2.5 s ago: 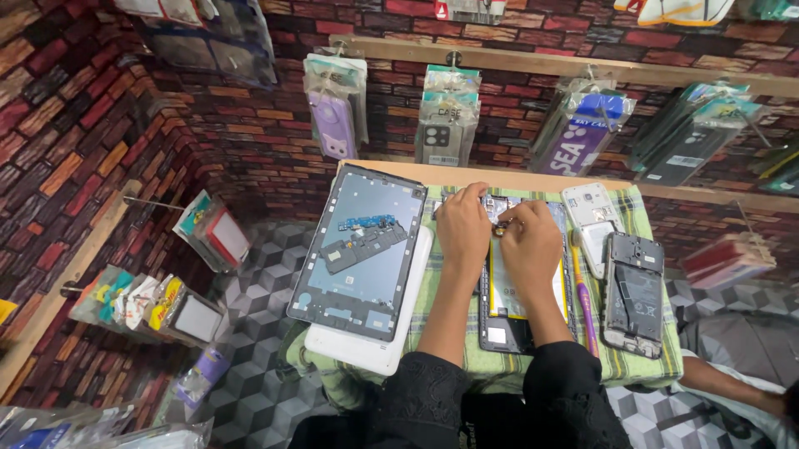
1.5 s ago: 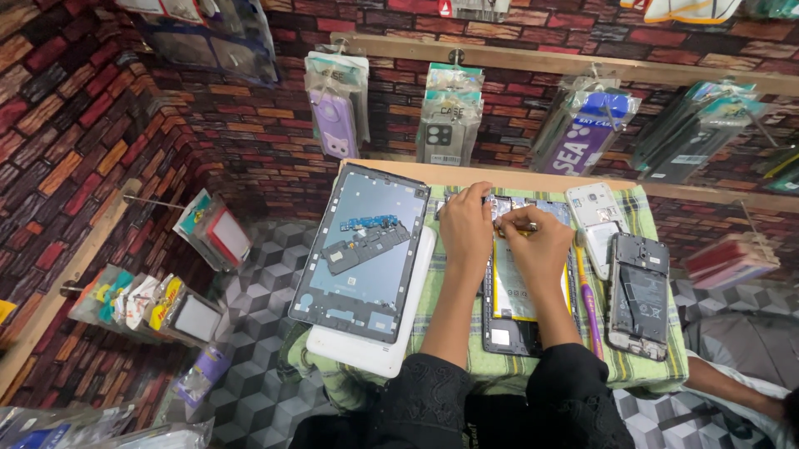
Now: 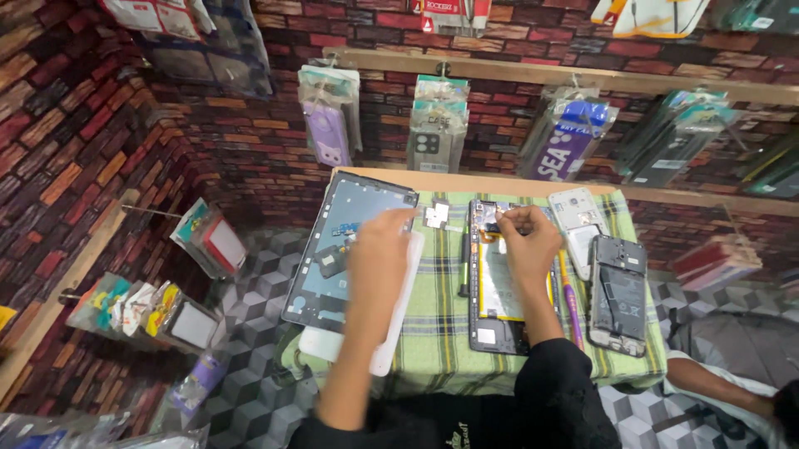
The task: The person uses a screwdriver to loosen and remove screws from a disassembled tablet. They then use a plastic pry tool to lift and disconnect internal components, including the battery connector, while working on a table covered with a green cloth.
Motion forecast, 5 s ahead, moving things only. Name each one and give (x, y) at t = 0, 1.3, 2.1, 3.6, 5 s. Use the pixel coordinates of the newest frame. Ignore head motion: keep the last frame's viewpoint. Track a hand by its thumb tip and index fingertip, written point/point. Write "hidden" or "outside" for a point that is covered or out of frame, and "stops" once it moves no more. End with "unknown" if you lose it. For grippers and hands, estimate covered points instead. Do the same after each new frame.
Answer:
small blue circuit board: (351, 229) (521, 312) (527, 327) stops
left hand: (405, 234)/(412, 209) (515, 315)/(514, 304) (506, 324)/(506, 302) (508, 329)/(506, 309) (512, 331)/(511, 317)
right hand: (500, 216)/(507, 218) (528, 302)/(525, 289) (547, 344)/(550, 339) (526, 350)/(522, 336) (534, 337)/(533, 325)

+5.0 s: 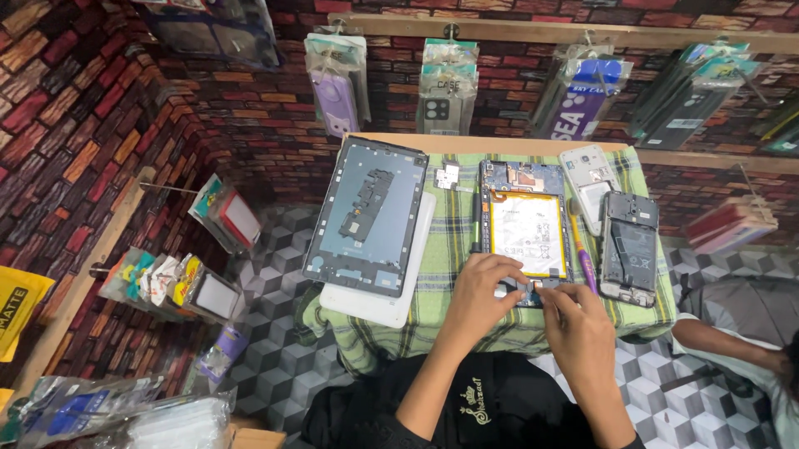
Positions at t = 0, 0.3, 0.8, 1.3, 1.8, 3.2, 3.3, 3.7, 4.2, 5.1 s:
left hand: (523, 295)/(522, 281) (523, 295)/(522, 283) (523, 297)/(523, 284) (524, 300)/(523, 285) (525, 300)/(524, 283) (524, 301)/(525, 284) (524, 299)/(525, 283) (523, 289)/(526, 278) (513, 277)/(515, 266) (492, 225)/(488, 206)
right hand: (545, 300)/(544, 289) (550, 302)/(546, 291) (553, 308)/(544, 292) (558, 304)/(549, 294) (561, 308)/(542, 292) (563, 325)/(547, 304) (564, 313)/(548, 299) (582, 289)/(580, 279) (593, 272)/(600, 262) (543, 230)/(543, 224)

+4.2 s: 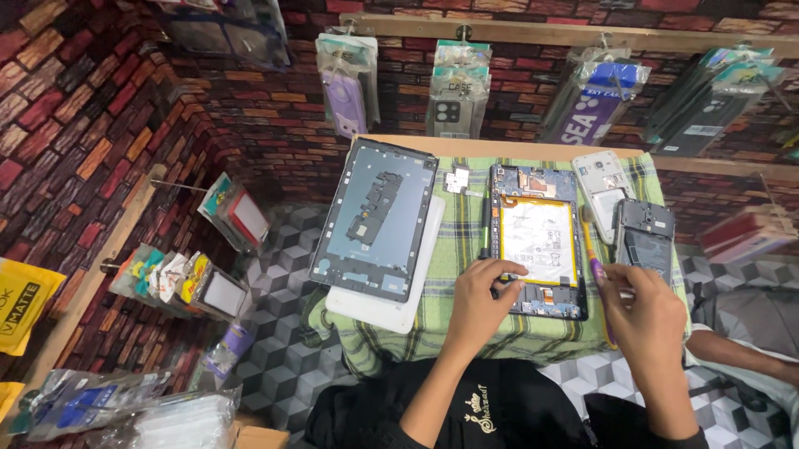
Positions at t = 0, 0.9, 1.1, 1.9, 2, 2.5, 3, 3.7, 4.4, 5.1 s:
black plastic cover plate: (375, 208) (375, 208) (375, 208) (389, 200) (390, 197) (419, 204) (539, 285) (529, 296) (529, 297) (538, 294)
left hand: (521, 283)/(524, 272) (501, 231)/(497, 211) (438, 219)/(434, 193) (380, 235)/(369, 209) (371, 227)/(368, 207) (386, 225)/(393, 203) (492, 280)/(508, 263) (509, 285)/(506, 266) (517, 293)/(518, 276) (521, 290)/(521, 284)
right hand: (603, 280)/(610, 270) (553, 236)/(553, 229) (552, 231)/(553, 224) (555, 231)/(554, 225) (553, 232)/(554, 225) (555, 230)/(554, 223) (570, 230)/(565, 220) (549, 299)/(546, 277) (552, 310)/(542, 287) (618, 233)/(616, 219)

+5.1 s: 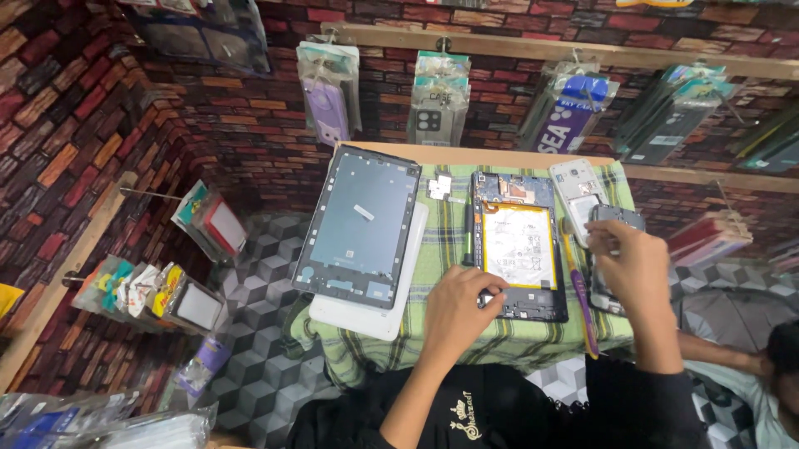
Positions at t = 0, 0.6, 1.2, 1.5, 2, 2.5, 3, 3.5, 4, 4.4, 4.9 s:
black and green screwdriver: (469, 229) (469, 229) (481, 232) (556, 234) (585, 244) (599, 214) (620, 231) (604, 256) (585, 269) (566, 274) (566, 278)
left hand: (503, 295)/(503, 290) (499, 282)/(497, 276) (499, 277)/(496, 275) (499, 272)/(505, 266) (376, 267)/(380, 258) (379, 263)/(382, 257) (377, 269)/(384, 262) (433, 267)/(428, 263) (498, 272)/(490, 261) (502, 275)/(495, 264) (505, 275)/(500, 267)
right hand: (593, 238)/(591, 225) (474, 240)/(482, 211) (485, 210)/(486, 191) (554, 239)/(573, 212) (586, 247)/(595, 239) (599, 215)/(607, 206) (620, 233)/(624, 231) (602, 255)/(606, 249) (593, 269)/(627, 261) (569, 274)/(601, 262) (570, 276)/(598, 263)

